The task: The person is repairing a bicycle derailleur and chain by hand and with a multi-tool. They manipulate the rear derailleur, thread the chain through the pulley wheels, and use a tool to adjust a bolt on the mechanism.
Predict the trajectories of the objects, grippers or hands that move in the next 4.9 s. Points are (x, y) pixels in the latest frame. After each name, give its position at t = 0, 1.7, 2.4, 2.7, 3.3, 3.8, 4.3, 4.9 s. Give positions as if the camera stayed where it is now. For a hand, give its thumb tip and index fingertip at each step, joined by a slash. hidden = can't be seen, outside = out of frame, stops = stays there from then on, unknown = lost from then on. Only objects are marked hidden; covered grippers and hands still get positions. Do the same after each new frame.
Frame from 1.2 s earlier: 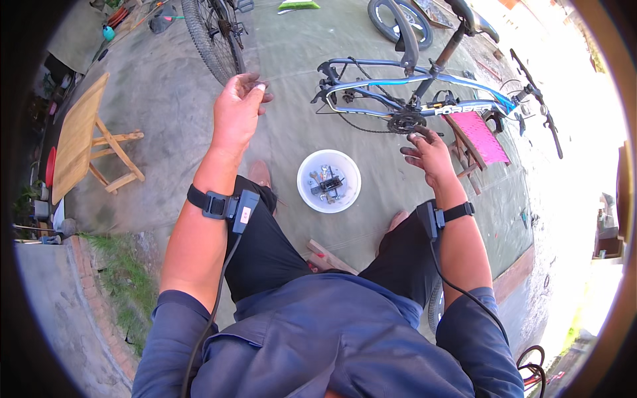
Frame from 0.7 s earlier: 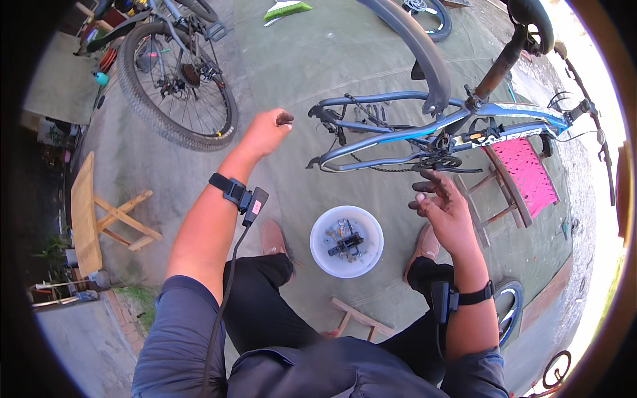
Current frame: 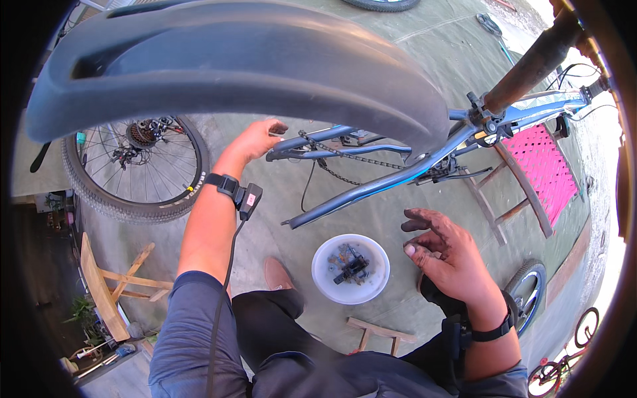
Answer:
black rear derailleur: hidden (231, 171) (232, 224) (240, 229) (249, 240) (246, 232) (243, 236) (244, 237)
bicycle chain: (356, 181) (336, 175) (339, 225) (337, 232) (335, 244) (338, 241) (338, 249) (338, 251)
left hand: (281, 140)/(284, 128) (233, 172)/(224, 171) (242, 218)/(225, 213) (249, 224)/(229, 220) (258, 236)/(233, 223) (252, 228)/(237, 215) stops
right hand: (408, 250)/(412, 216) (394, 267)/(395, 227) (408, 241)/(409, 203) (405, 252)/(407, 216) (374, 278)/(377, 240) (375, 274)/(376, 236) (379, 275)/(381, 238) (381, 275)/(382, 238)

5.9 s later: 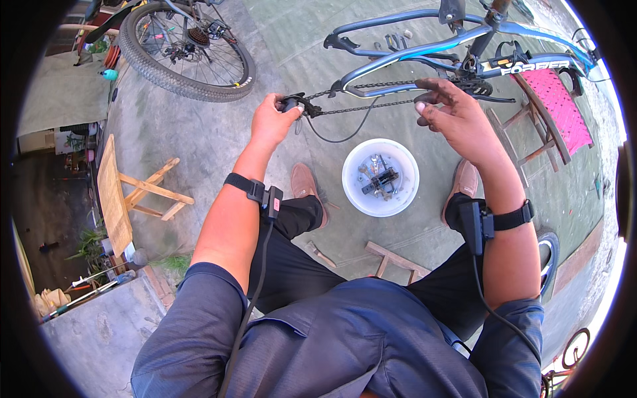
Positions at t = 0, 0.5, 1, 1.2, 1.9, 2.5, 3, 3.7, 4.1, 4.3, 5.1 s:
right hand: (419, 106)/(418, 86) (395, 107)/(398, 90) (391, 110)/(392, 92) (391, 110)/(392, 92) (389, 109)/(391, 91) (390, 111)/(392, 94) (388, 135)/(390, 117) (384, 145)/(387, 128) stops

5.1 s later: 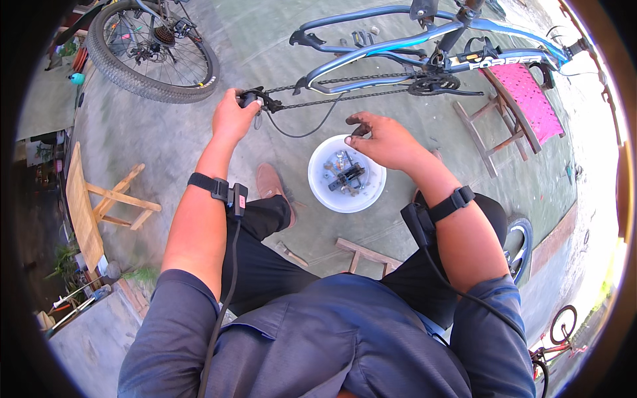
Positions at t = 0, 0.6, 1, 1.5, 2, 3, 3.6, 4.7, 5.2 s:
black rear derailleur: (256, 99) (256, 100) (257, 100) (257, 100) (257, 100) (257, 100) (258, 101) (273, 92) (285, 63)
bicycle chain: (350, 98) (350, 98) (350, 98) (349, 98) (349, 99) (350, 98) (350, 98) (373, 78) (371, 66)
left hand: (256, 102)/(240, 94) (257, 103)/(240, 94) (259, 104)/(241, 94) (259, 104)/(241, 95) (259, 105)/(241, 95) (261, 106)/(242, 95) (261, 107)/(243, 95) (275, 103)/(255, 85) (270, 78)/(264, 82)
right hand: (350, 141)/(350, 123) (353, 142)/(353, 125) (350, 141)/(352, 122) (350, 140)/(352, 122) (350, 140)/(351, 122) (349, 143)/(350, 124) (348, 141)/(349, 123) (284, 92)/(273, 85) (298, 60)/(289, 48)

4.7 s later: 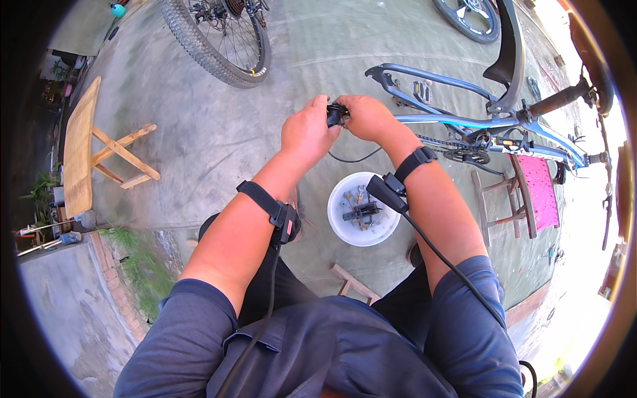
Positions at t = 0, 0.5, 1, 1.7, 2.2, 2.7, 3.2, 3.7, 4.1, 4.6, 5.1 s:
black rear derailleur: (336, 114) (360, 93) (371, 93) (370, 93) (359, 99) (340, 111) (339, 126) (351, 142) (354, 143) (339, 166) (344, 176)
bicycle chain: (434, 142) (437, 131) (456, 139) (460, 147) (447, 149) (387, 140) (376, 144) (418, 154) (414, 149) (406, 153) (408, 154)
left hand: (337, 128)/(323, 101) (347, 105)/(329, 100) (374, 115)/(351, 81) (374, 108)/(356, 82) (368, 113)/(344, 85) (353, 121)/(332, 113) (348, 137)/(327, 129) (355, 155)/(333, 140) (356, 155)/(340, 137) (325, 153)/(330, 147) (347, 156)/(352, 157)
right hand: (345, 119)/(336, 107) (374, 97)/(370, 81) (387, 99)/(379, 78) (385, 101)/(377, 76) (376, 104)/(369, 82) (389, 103)/(381, 83) (389, 145)/(383, 126) (363, 156)/(367, 143) (358, 145)/(352, 150) (341, 165)/(342, 168) (354, 176)/(352, 175)

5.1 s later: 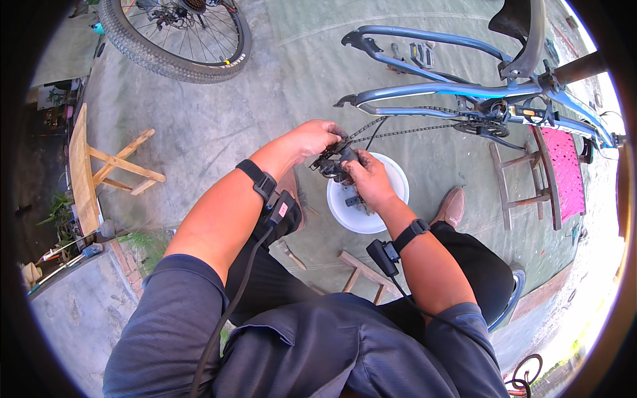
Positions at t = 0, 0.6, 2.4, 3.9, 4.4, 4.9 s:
black rear derailleur: (335, 162) (342, 160) (349, 148) (350, 144) (334, 137) (317, 138)
bicycle chain: (408, 130) (411, 129) (412, 131) (410, 128) (408, 132) (396, 135)
left hand: (338, 139)/(345, 139) (347, 139)/(353, 136) (332, 141)/(338, 132) (332, 144)/(328, 138) (317, 131)/(319, 134) (328, 141)/(317, 137)
right hand: (345, 163)/(344, 160) (362, 163)/(354, 156) (370, 134)/(359, 142) (368, 136)/(359, 138) (344, 128)/(343, 137) (311, 164)/(315, 151)

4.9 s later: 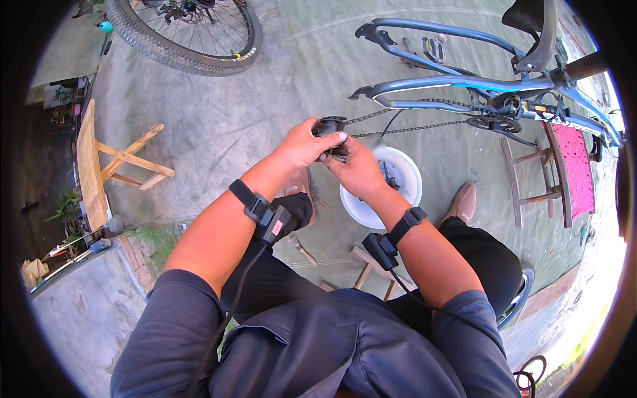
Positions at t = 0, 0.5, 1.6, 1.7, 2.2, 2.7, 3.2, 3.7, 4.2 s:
black rear derailleur: (330, 130) (322, 121) (322, 136) (322, 135) (340, 135) (353, 135) (355, 139) (350, 139) (334, 142)
bicycle chain: (410, 128) (406, 126) (407, 129) (408, 129) (416, 132) (425, 129) (426, 129) (426, 131) (421, 132)
left hand: (342, 134)/(331, 129) (332, 123)/(325, 127) (328, 141)/(325, 139) (330, 140)/(325, 139) (349, 145)/(334, 147) (363, 148)/(338, 143) (359, 155)/(338, 137) (359, 153)/(340, 143) (335, 150)/(328, 144)
right hand: (325, 157)/(329, 144) (350, 138)/(330, 148) (356, 136)/(350, 144) (357, 128)/(354, 128) (357, 133)/(353, 117) (360, 137)/(356, 120) (363, 138)/(358, 126) (363, 135)/(358, 128) (358, 130)/(352, 128)

